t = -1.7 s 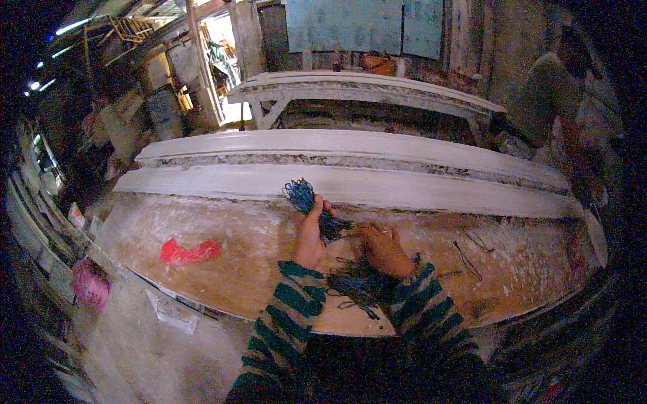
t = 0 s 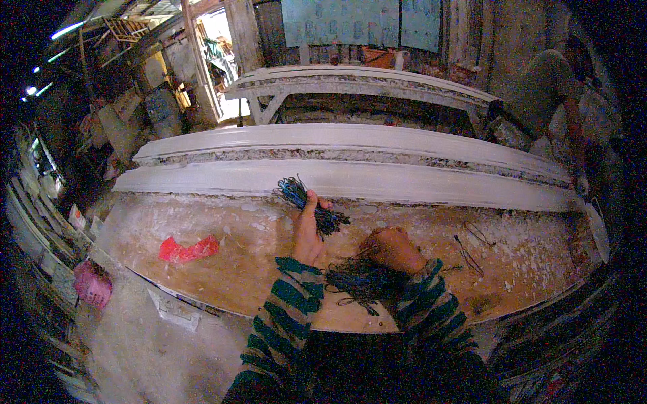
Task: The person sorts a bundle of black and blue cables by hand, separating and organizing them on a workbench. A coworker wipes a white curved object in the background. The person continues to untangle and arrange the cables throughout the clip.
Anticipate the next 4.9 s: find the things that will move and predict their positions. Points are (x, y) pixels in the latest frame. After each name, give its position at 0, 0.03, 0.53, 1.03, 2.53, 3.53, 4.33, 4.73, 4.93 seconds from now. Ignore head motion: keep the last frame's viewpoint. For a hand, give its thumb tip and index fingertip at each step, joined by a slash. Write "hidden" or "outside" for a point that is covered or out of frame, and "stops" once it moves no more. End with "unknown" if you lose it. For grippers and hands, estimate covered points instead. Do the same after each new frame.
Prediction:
bundle of black and blue cables: (312, 207) (312, 207) (313, 207) (308, 207) (351, 221) (344, 220) (319, 208) (311, 206) (313, 207)
single dark cable loop: (368, 252) (368, 252) (362, 254) (361, 233) (367, 222) (364, 217) hidden hidden hidden
left hand: (312, 191)/(319, 200) (312, 191)/(319, 200) (313, 191)/(320, 203) (306, 191)/(312, 203) (365, 219)/(367, 224) (361, 216)/(357, 217) (319, 193)/(329, 203) (307, 189)/(317, 201) (312, 193)/(320, 202)
right hand: (368, 254)/(366, 249) (368, 256)/(367, 252) (365, 260)/(363, 257) (370, 233)/(373, 230) (366, 226)/(369, 216) (368, 224)/(368, 218) (378, 247)/(374, 241) (387, 249)/(390, 243) (382, 226)/(385, 222)

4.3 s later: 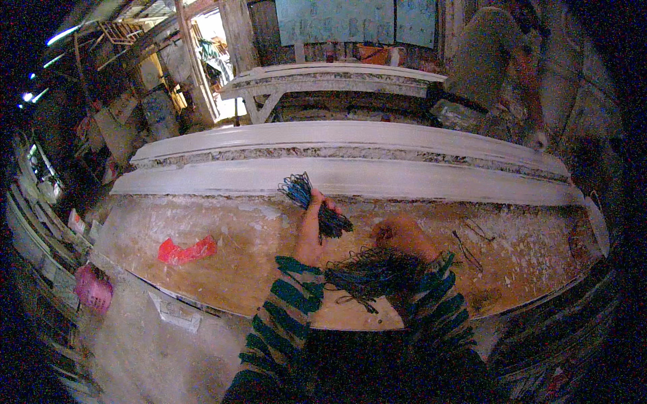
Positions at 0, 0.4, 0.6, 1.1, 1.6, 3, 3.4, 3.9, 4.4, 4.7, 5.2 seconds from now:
bundle of black and blue cables: (315, 206) (308, 205) (310, 206) (352, 221) (337, 216) (345, 218) (317, 207) (312, 205) (353, 220) stops
single dark cable loop: hidden hidden hidden hidden hidden hidden hidden (370, 228) (371, 214) (368, 213) hidden
left hand: (316, 192)/(326, 201) (304, 187)/(314, 200) (309, 191)/(317, 201) (374, 226)/(369, 225) (352, 213)/(350, 214) (358, 216)/(357, 216) (320, 193)/(326, 194) (318, 193)/(323, 190) (372, 225)/(368, 217) (370, 223)/(369, 218) (365, 219)/(364, 217)
right hand: (376, 244)/(372, 238) (385, 246)/(388, 241) (380, 223)/(383, 220) (370, 223)/(368, 216) (371, 216)/(368, 210) (367, 227)/(366, 225) (389, 251)/(388, 248) (384, 230)/(383, 228) (373, 222)/(374, 220) (372, 221)/(370, 218) (369, 226)/(369, 222)

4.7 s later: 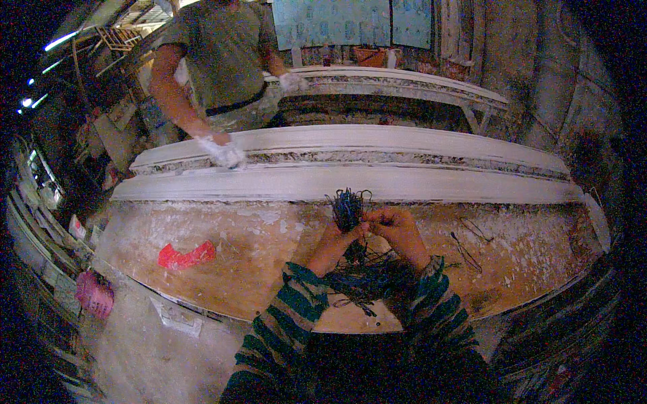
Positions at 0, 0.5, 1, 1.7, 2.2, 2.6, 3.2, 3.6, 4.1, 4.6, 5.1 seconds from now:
bundle of black and blue cables: (351, 224) (350, 224) (316, 210) (353, 227) (335, 220) (334, 222) (328, 220) (330, 221) (330, 218) (331, 219) (335, 222)
single dark cable loop: hidden hidden hidden hidden hidden hidden hidden hidden hidden (363, 244) (375, 237)
left hand: (367, 227)/(366, 221) (363, 222)/(362, 221) (321, 196)/(327, 205) (370, 239)/(369, 225) (347, 221)/(345, 221) (347, 219)/(343, 217) (339, 213)/(337, 220) (339, 213)/(339, 218) (341, 210)/(342, 212) (344, 213)/(345, 212) (348, 214)/(350, 219)
right hand: (369, 224)/(367, 221) (366, 229)/(366, 225) (373, 257)/(375, 252) (371, 222)/(372, 223) (390, 332)/(399, 312) (429, 392)/(436, 371) outside/(424, 390) outside/(393, 400) (421, 364)/(429, 354) (363, 244)/(361, 240) (378, 232)/(377, 225)

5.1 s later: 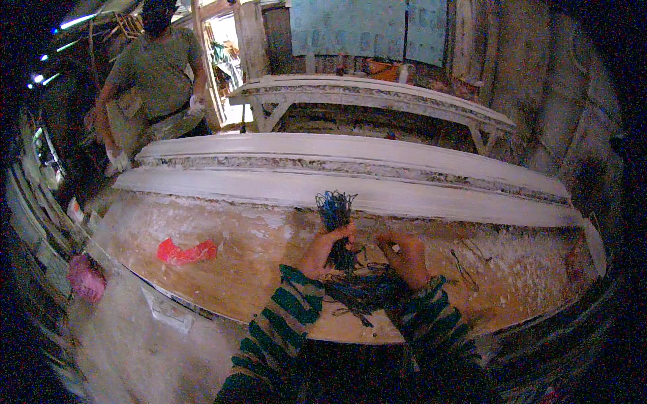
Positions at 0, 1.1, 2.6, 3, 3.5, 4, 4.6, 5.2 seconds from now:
bundle of black and blue cables: (339, 230) (343, 233) (355, 235) (354, 236) (332, 226) (325, 225) (335, 229) (360, 243)
single dark cable loop: (376, 248) (395, 223) (374, 230) (367, 231) hidden hidden hidden hidden
single dark cable loop: hidden hidden hidden hidden hidden (365, 262) (386, 244) (384, 243)
left hand: (352, 224)/(353, 229) (354, 224)/(357, 233) (374, 235)/(373, 238) (366, 233)/(369, 237) (337, 213)/(343, 224) (329, 211)/(336, 225) (345, 221)/(346, 228) (377, 247)/(381, 241)
right hand: (380, 244)/(379, 237) (402, 227)/(400, 219) (373, 253)/(375, 246) (374, 256)/(372, 250) (375, 268)/(376, 260) (380, 259)/(379, 251) (385, 239)/(384, 239) (394, 232)/(393, 229)

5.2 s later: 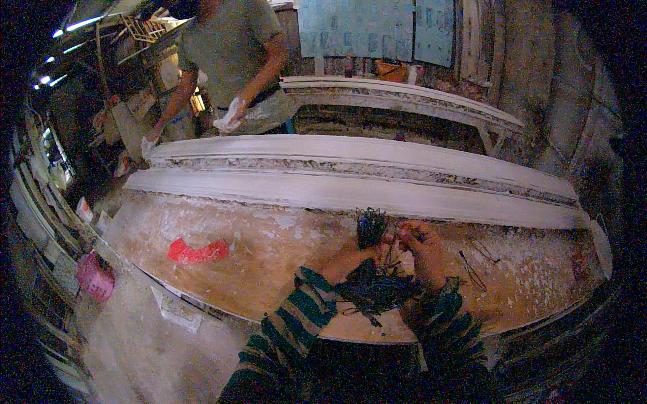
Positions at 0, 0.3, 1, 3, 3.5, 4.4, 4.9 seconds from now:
bundle of black and blue cables: (369, 242) (372, 243) (361, 237) (363, 239) (349, 234) (358, 237) (364, 241)
single dark cable loop: (392, 242) (391, 242) (381, 235) hidden hidden hidden hidden
left hand: (386, 246)/(389, 241) (389, 251)/(390, 244) (377, 237)/(378, 234) (382, 243)/(380, 238) (361, 229)/(361, 233) (375, 239)/(376, 229) (383, 245)/(383, 237)
right hand: (402, 231)/(401, 228) (397, 235)/(398, 228) (388, 250)/(390, 244) (379, 253)/(380, 248) (377, 265)/(369, 250) (381, 249)/(378, 243) (380, 250)/(401, 219)

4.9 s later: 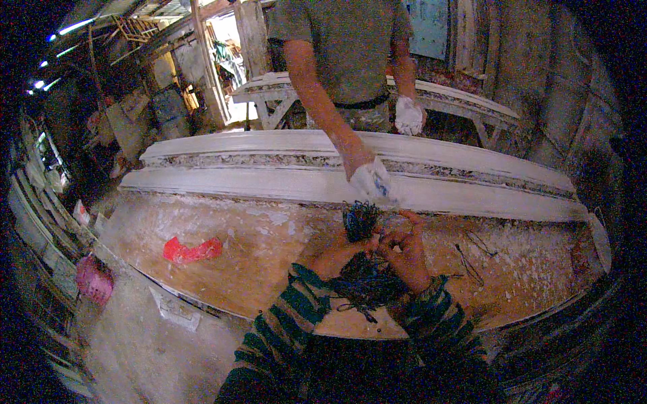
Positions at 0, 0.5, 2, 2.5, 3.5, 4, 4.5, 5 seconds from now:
bundle of black and blue cables: (360, 237) (357, 236) (343, 226) (366, 239) (342, 228) (338, 224) (366, 239) (343, 225)
left hand: (379, 241)/(379, 232) (373, 238)/(371, 234) (359, 223)/(360, 225) (382, 246)/(383, 243) (351, 223)/(349, 232) (354, 221)/(354, 221) (382, 251)/(378, 234) (355, 218)/(354, 223)
right hand: (377, 246)/(398, 214) (373, 250)/(391, 215) (390, 232)/(395, 234) (380, 240)/(386, 240) (377, 264)/(375, 260) (384, 239)/(390, 237) (383, 238)/(386, 234) (374, 249)/(375, 243)

